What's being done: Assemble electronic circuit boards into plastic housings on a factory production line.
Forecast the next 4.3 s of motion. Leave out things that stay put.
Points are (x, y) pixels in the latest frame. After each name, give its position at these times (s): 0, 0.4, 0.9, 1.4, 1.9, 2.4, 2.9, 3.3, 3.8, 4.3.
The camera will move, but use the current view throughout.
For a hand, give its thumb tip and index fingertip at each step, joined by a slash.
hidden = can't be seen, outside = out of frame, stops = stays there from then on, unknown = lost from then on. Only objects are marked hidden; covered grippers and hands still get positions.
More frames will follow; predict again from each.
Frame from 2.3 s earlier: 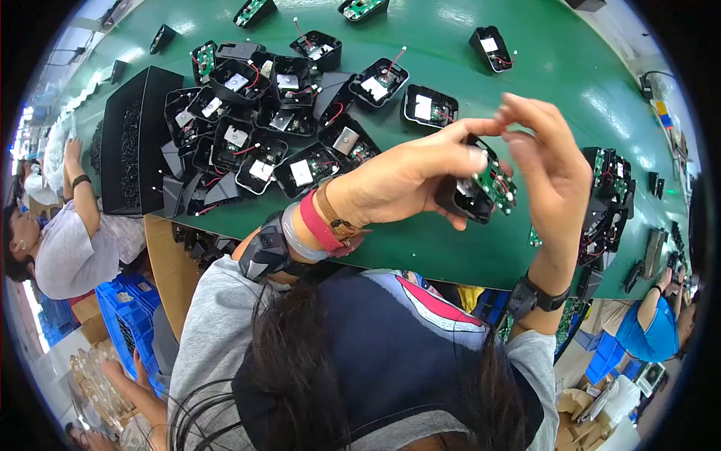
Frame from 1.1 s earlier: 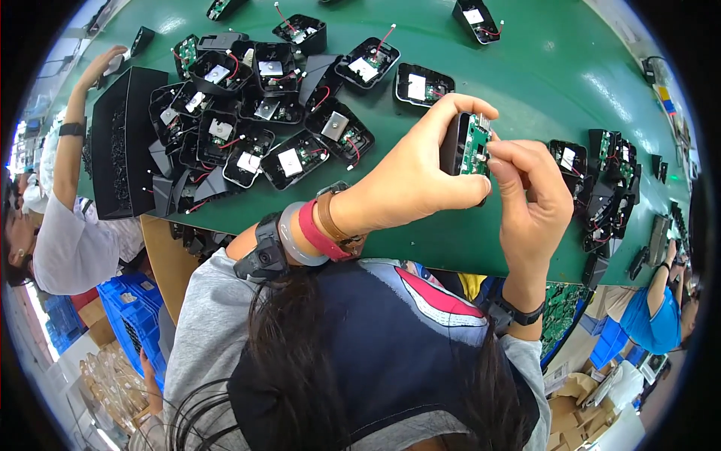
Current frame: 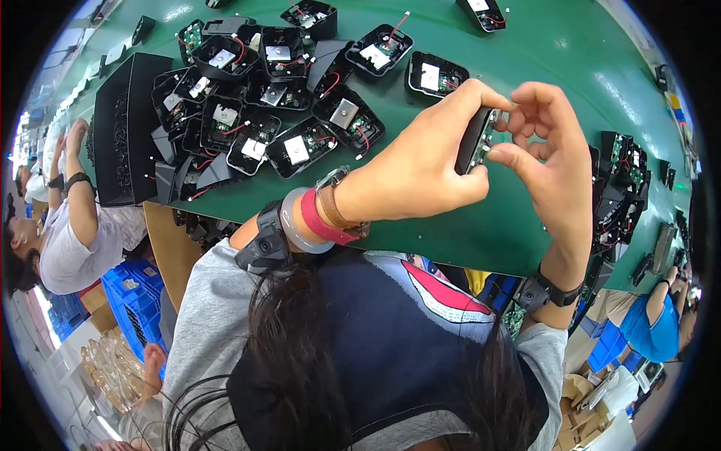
black plastic housing: (473, 141) (482, 137) (480, 123) (488, 121) (485, 134) (509, 138) (523, 32) (506, 2) stops
green circuit board: (487, 138) (496, 145) (486, 136) (497, 133) (472, 134) (487, 87) (499, 38) (506, 1) stops
black plastic housing: (482, 12) (482, 12) (482, 12) (482, 12) (482, 12) (482, 12) (482, 12) outside (484, 149) (489, 136)
green circuit board: (553, 210) (553, 210) (553, 210) (553, 210) (553, 210) (553, 210) (553, 210) (553, 210) (553, 210) (537, 187)
left hand: (480, 172)/(505, 109) (505, 188)/(515, 84) (507, 181)/(500, 91) (511, 183)/(505, 88) (477, 140)/(506, 86) (488, 159)/(514, 78) (486, 132)/(475, 46) (494, 172)/(511, 134) (461, 88)/(506, 129) (490, 144)/(496, 105)
right hand: (495, 151)/(511, 95) (496, 168)/(506, 106) (501, 134)/(503, 119) (514, 132)/(508, 124) (485, 139)/(498, 94) (502, 159)/(524, 120) (549, 49)/(520, 17) (448, 11)/outside (507, 184)/(514, 136) (531, 203)/(553, 188)

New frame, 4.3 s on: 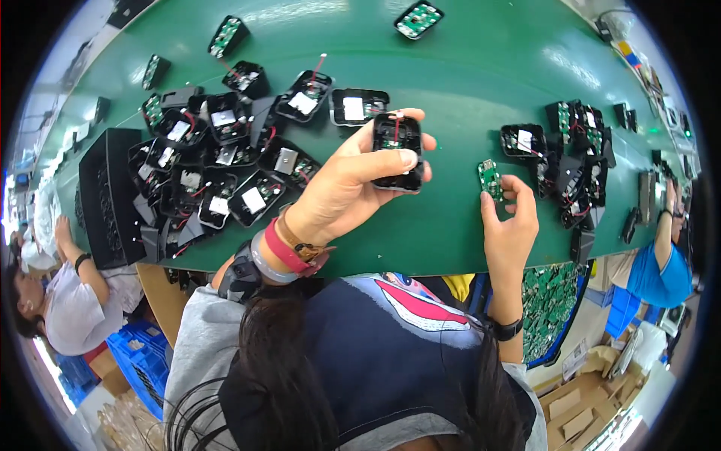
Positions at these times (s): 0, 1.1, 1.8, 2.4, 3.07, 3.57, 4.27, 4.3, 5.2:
black plastic housing: (397, 151) (369, 151) (388, 162) (385, 167) (376, 160) (384, 160) (387, 114) (388, 110) (379, 113)
green circuit board: (490, 180) (414, 124) (419, 131) (420, 147) (416, 147) (415, 139) (427, 109) (425, 103) (411, 111)
left hand: (411, 156)/(418, 117) (415, 156)/(413, 113) (412, 157)/(424, 116) (419, 189)/(433, 117) (419, 193)/(428, 117) (416, 192)/(427, 113) (400, 125)/(390, 81) (395, 120)/(390, 80) (408, 131)/(406, 82)
right hand: (488, 197)/(506, 177) (420, 153)/(435, 121) (431, 149)/(440, 131) (428, 163)/(433, 146) (433, 155)/(438, 147) (431, 157)/(435, 148) (448, 113)/(446, 92) (448, 103)/(444, 85) (434, 91)/(427, 79)

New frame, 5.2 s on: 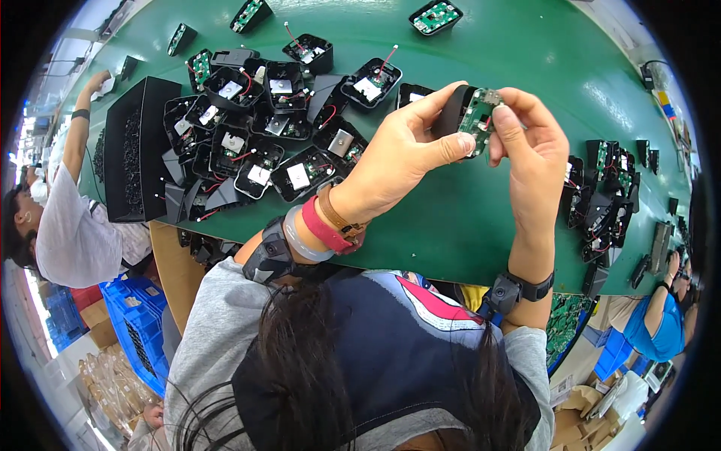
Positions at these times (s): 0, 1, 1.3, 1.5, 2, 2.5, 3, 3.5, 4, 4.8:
black plastic housing: (455, 117) (450, 131) (452, 138) (448, 135) (447, 129) (446, 126) (457, 31) (427, 9) stops
green circuit board: (478, 122) (457, 129) (455, 137) (449, 134) (446, 128) (447, 122) (456, 32) (427, 6) stops
left hand: (474, 141)/(474, 93) (451, 130)/(463, 109) (452, 133)/(468, 112) (448, 131)/(462, 105) (442, 123)/(456, 94) (450, 128)/(441, 78) (454, 158)/(461, 115) (460, 193)/(477, 169) (459, 206)/(470, 201) (511, 243)/(525, 242)
right hand: (502, 108)/(496, 95) (471, 114)/(467, 101) (463, 123)/(462, 109) (462, 125)/(461, 104) (455, 141)/(456, 94) (458, 134)/(460, 86) (487, 61)/(474, 24) (535, 326)/(537, 341) (536, 324)/(541, 342) (514, 325)/(517, 347)

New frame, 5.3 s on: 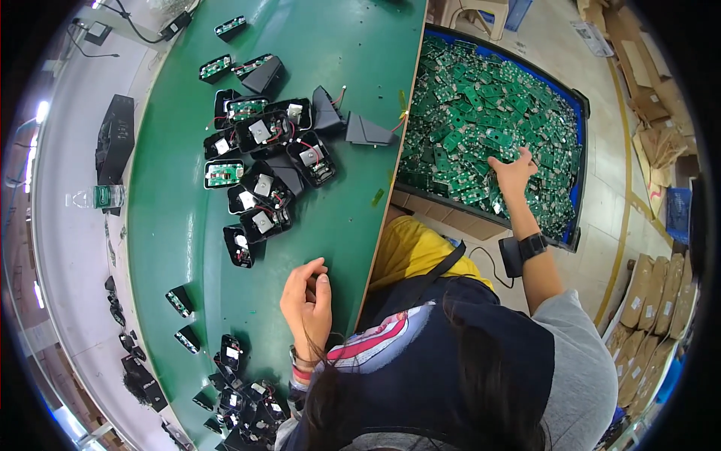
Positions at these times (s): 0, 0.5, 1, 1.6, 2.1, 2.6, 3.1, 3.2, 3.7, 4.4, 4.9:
black plastic housing: (232, 353) (232, 353) (232, 353) (232, 353) (232, 353) (232, 353) (232, 353) (232, 351) (253, 352) (207, 304) (238, 344)
bunch of green circuit boards: hidden hidden (460, 128) (453, 133) (311, 201) (256, 339) stops
left hand: (322, 278)/(320, 264) (319, 277)/(319, 264) (318, 274)/(318, 260) (320, 268)/(320, 256) (368, 291)/(362, 266) (343, 328)/(337, 300) (325, 321)/(314, 298) (329, 310)/(318, 293) (289, 318)/(287, 309) (303, 313)/(285, 306) (235, 349)/(220, 336)
right hand: (489, 159)/(521, 148) (464, 136)/(499, 115) (440, 134)/(468, 110) (458, 117)/(463, 106) (320, 178)/(284, 110) (268, 315)/(226, 295) (249, 341)/(217, 333) (248, 340)/(219, 340) (226, 326)/(217, 321) (209, 314)/(197, 292) (224, 307)/(197, 270)

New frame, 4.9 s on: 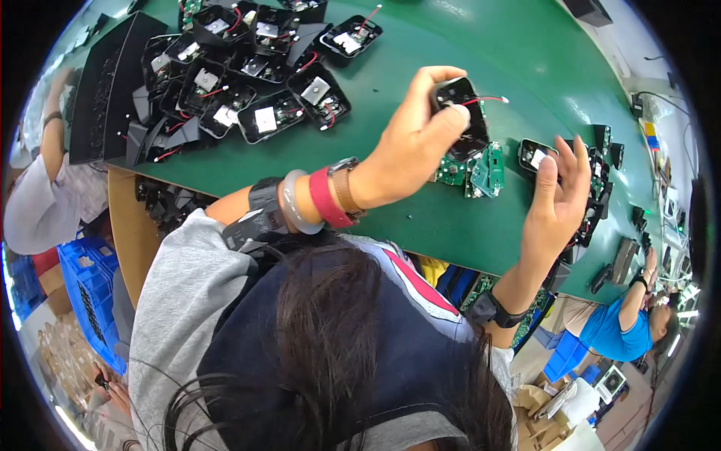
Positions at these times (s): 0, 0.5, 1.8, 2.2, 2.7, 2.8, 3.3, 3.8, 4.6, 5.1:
black plastic housing: (460, 116) (426, 97) (445, 143) (447, 139) (448, 158) (445, 164) (453, 155) (457, 149) (458, 137) (459, 145)
green circuit board: hidden (471, 109) (490, 123) (484, 134) (480, 131) (482, 132) (476, 126) (475, 134) stops
left hand: (466, 117)/(468, 84) (440, 65)/(443, 66) (471, 108)/(482, 111) (476, 123)/(482, 126) (476, 113)/(479, 130) (482, 111)/(490, 128) (471, 159)/(490, 108) (473, 176)/(486, 119) (463, 164)/(490, 104) (452, 161)/(491, 111)
right hand: (539, 156)/(567, 136) (467, 121)/(488, 95) (499, 129)/(504, 114) (479, 138)/(491, 142) (456, 164)/(481, 158) (453, 172)/(481, 166) (477, 142)/(482, 135) (479, 150)/(482, 134) (481, 153)/(487, 143) (473, 148)/(497, 123)

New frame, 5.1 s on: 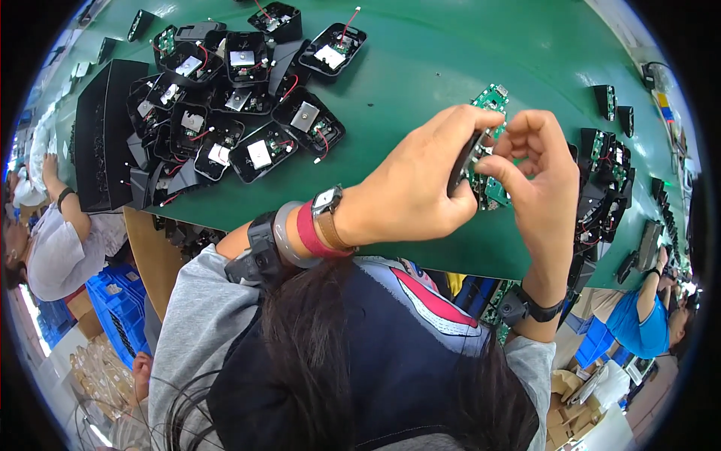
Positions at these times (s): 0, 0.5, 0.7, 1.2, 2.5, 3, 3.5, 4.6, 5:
black plastic housing: (464, 163) (469, 133) (469, 134) (464, 149) (477, 70) outside stops
green circuit board: (479, 152) (504, 149) (494, 140) (473, 148) (480, 70) outside stops
black housing with green circuit board: (604, 101) (604, 101) (604, 101) (604, 101) (604, 101) (604, 101) (502, 98) (476, 133) (472, 138)
left hand: (459, 178)/(497, 118) (496, 162)/(486, 83) (493, 140)/(490, 98) (463, 158)/(488, 99) (460, 125)/(411, 31) (462, 151)/(463, 87) (435, 79)/(483, 100) (479, 191)/(491, 80) (468, 184)/(487, 89)
right hand: (482, 160)/(506, 128) (510, 154)/(509, 132) (514, 127)/(501, 119) (493, 124)/(498, 100) (490, 75)/(472, 40) (529, 22)/outside (516, 123)/(513, 60) (500, 156)/(509, 150) (495, 154)/(504, 142)

